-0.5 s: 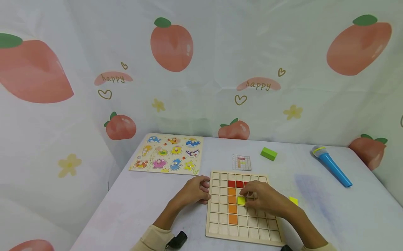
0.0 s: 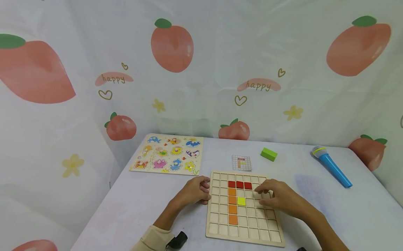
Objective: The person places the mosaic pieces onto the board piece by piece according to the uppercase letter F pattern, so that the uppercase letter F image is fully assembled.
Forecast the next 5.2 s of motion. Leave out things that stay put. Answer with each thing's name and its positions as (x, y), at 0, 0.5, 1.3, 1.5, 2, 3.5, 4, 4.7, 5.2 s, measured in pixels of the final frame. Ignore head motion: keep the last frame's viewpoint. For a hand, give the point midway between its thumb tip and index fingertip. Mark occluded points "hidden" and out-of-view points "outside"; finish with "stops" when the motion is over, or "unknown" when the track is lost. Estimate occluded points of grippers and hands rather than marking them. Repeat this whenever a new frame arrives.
yellow square mosaic tile: (294, 201) (294, 201) (294, 201) (292, 201) (293, 202) (275, 198) (262, 198) (252, 201) (250, 202)
right hand: (255, 200) (273, 201) (289, 201) (290, 201) (292, 204) (274, 201) (259, 202) (249, 205) (248, 206)

